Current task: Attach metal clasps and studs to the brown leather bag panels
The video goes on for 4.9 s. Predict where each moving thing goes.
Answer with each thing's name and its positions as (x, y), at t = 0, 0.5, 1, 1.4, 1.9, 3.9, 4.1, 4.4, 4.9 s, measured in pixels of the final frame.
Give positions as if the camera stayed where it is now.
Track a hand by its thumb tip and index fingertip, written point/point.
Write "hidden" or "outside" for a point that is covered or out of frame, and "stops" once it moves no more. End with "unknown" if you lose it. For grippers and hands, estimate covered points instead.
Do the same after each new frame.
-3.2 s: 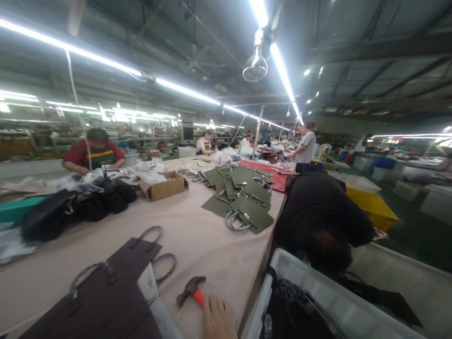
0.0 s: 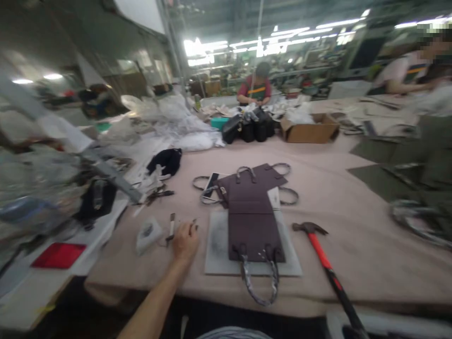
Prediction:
brown leather bag panel with handles: (253, 218) (253, 218) (253, 218) (250, 247) (240, 248) (237, 258) (245, 246) (299, 246) (352, 311)
thin metal hole punch rod: (193, 225) (188, 230) (184, 234) stops

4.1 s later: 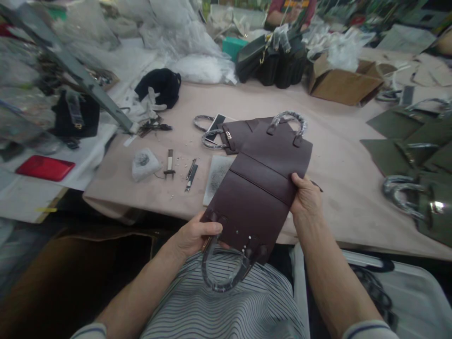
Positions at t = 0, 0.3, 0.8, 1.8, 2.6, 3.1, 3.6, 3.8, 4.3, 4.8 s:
brown leather bag panel with handles: (259, 186) (322, 194) (350, 247) (261, 205) (188, 213) (198, 201) (124, 262) (49, 304) (77, 306) hidden
left hand: (223, 230)/(231, 221) (239, 239)/(254, 229) (252, 266)/(266, 252) (224, 237)/(225, 223) (139, 255)/(143, 246) (131, 269)/(135, 258) (73, 337)/(76, 327) outside unknown
right hand: (291, 173)/(295, 164) (334, 165)/(329, 166) (366, 179)/(345, 189) unknown

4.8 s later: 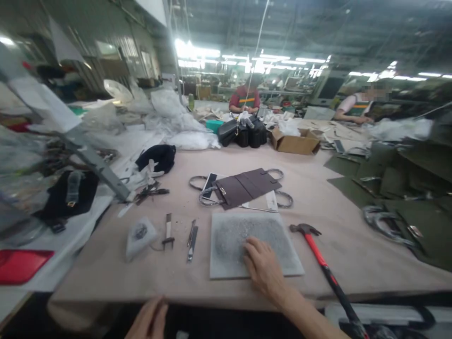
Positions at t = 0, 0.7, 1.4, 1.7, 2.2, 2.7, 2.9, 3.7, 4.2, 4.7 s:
brown leather bag panel with metal clasp: (247, 186) (245, 186) (248, 211) (248, 214) stops
flat metal punch with crossbar guide: (168, 231) (168, 231) (168, 231) (168, 231) (168, 231) (168, 231) (168, 231) (171, 227) (196, 226) (226, 235)
left hand: (167, 300)/(172, 289) (211, 199)/(211, 202) (275, 284)/(276, 285) (281, 297)/(285, 288) (285, 311)/(289, 302) (193, 247)/(195, 244) (179, 240)/(178, 240) (173, 233)/(169, 234) (202, 232)/(196, 231) (236, 242)/(228, 238)
right hand: (251, 254)/(244, 247) (265, 246)/(264, 234) (278, 245)/(274, 233) (268, 254)/(264, 243) stops

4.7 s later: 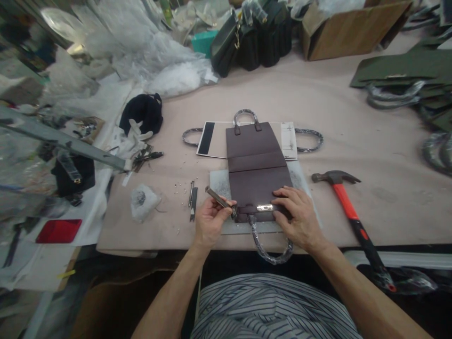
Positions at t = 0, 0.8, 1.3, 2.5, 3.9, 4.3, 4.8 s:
claw hammer with red and black handle: (346, 202) (346, 202) (346, 202) (346, 202) (357, 187) (286, 211) (363, 196)
flat metal punch with crossbar guide: (220, 200) (214, 203) (217, 197) (226, 201) (245, 199) (244, 203) (240, 201)
left hand: (232, 206)/(225, 201) (229, 208)/(229, 203) (231, 201)/(231, 199) (237, 206)/(238, 204) (243, 208)/(248, 206) stops
right hand: (276, 210)/(272, 204) (276, 210)/(273, 205) (277, 210)/(273, 204) (276, 210)/(273, 205) (353, 224)/(354, 234) (331, 243)/(344, 254) (365, 206)/(367, 219)

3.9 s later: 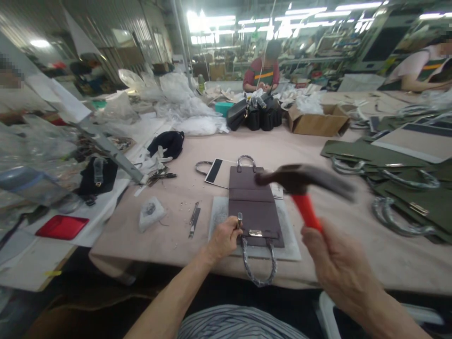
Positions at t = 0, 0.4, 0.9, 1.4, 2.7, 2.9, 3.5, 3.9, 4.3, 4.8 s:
claw hammer with red and black handle: (309, 215) (269, 227) (329, 236) (324, 240) stops
flat metal punch with crossbar guide: (239, 222) (238, 225) (236, 223) (228, 223) (264, 220) (264, 221) (265, 218) (266, 218) (267, 219) (271, 224)
left hand: (237, 230)/(241, 228) (237, 230)/(241, 229) (237, 231)/(240, 228) (234, 228)/(233, 226) (269, 229)/(270, 226) (270, 230)/(270, 227) (269, 228)/(271, 226) (271, 229)/(271, 225) (271, 229)/(272, 226) (273, 232)/(275, 229)
right hand: (300, 228)/(306, 241) (289, 236)/(299, 250) (328, 241)/(331, 253) (271, 238)/(270, 224) (282, 243)/(280, 240) (282, 242)/(281, 240) (284, 246)/(282, 241) (286, 255)/(277, 245) (286, 253)/(273, 242) (286, 261)/(274, 244)

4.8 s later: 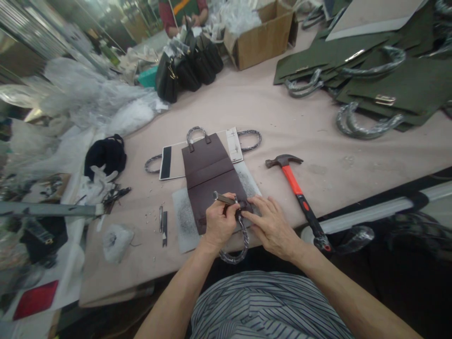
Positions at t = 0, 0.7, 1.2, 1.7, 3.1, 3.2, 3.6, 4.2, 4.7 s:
claw hammer with red and black handle: (293, 182) (293, 181) (317, 156) hidden (288, 182) stops
flat metal punch with crossbar guide: (225, 199) (231, 198) (238, 196) (237, 199) (148, 220) (144, 230) stops
left hand: (234, 204)/(236, 199) (238, 204)/(240, 201) (239, 204)/(243, 203) (240, 204)/(242, 205) (149, 228)/(151, 232) (176, 223)/(179, 219) (215, 217)/(217, 217) (200, 235)/(213, 228) (167, 227)/(172, 222)
right hand: (257, 224)/(241, 214) (298, 199)/(300, 193) (302, 193)/(312, 207) unknown

